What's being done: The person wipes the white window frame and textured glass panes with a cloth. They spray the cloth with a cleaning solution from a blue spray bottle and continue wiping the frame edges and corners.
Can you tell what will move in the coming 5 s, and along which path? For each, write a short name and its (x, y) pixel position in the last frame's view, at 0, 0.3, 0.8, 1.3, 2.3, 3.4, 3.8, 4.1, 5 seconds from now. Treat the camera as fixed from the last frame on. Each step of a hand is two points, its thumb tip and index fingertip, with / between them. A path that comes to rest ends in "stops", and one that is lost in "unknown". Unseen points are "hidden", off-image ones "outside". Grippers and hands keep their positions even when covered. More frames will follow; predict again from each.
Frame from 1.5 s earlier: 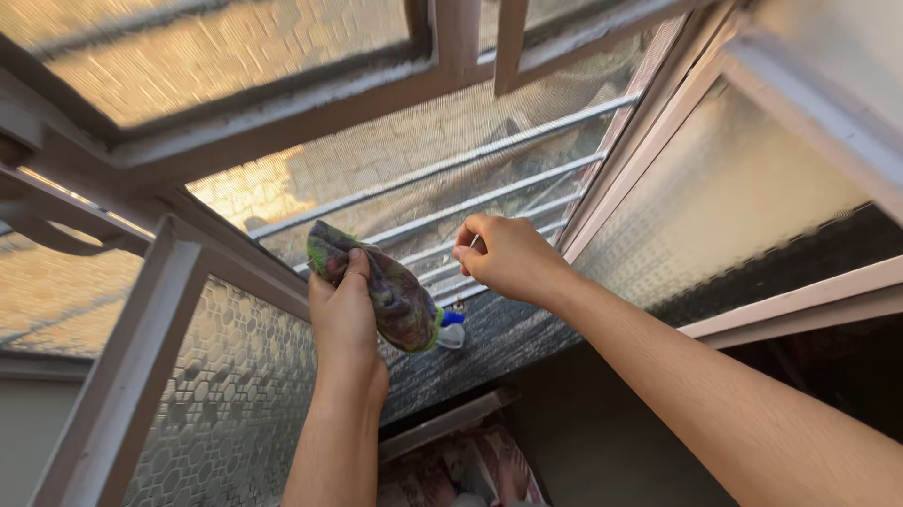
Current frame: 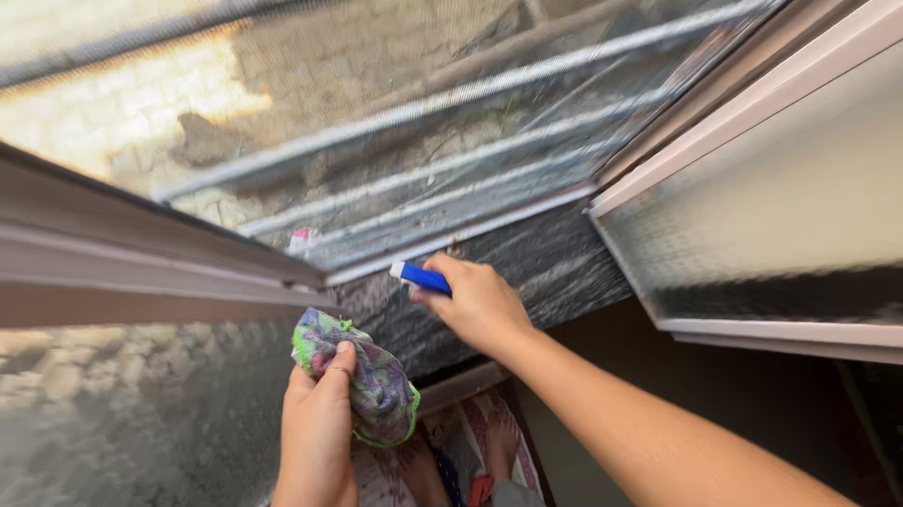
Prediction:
purple and green cloth: (361, 377) (380, 296) (323, 117) hidden hidden hidden outside outside hidden
clear spray bottle with blue head: (430, 293) (431, 319) (489, 303) hidden hidden hidden hidden hidden hidden
left hand: (344, 347)/(350, 338) (384, 279)/(387, 276) (347, 12)/(373, 45) unknown
right hand: (410, 299)/(426, 284) (412, 309)/(426, 284) (439, 305)/(464, 141) unknown

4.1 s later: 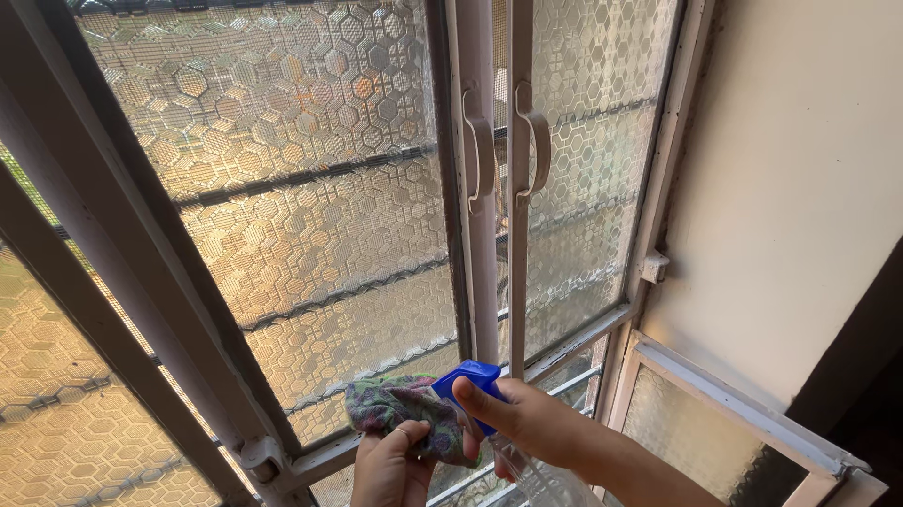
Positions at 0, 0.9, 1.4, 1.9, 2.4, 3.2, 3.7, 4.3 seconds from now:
purple and green cloth: (409, 414) (395, 425) outside outside outside outside outside outside
clear spray bottle with blue head: (505, 442) (497, 483) outside outside outside outside outside outside
left hand: (421, 424)/(413, 396) (411, 435)/(410, 416) outside outside outside outside outside outside
right hand: (469, 380)/(472, 432) (454, 449)/(452, 429) outside outside outside outside outside outside

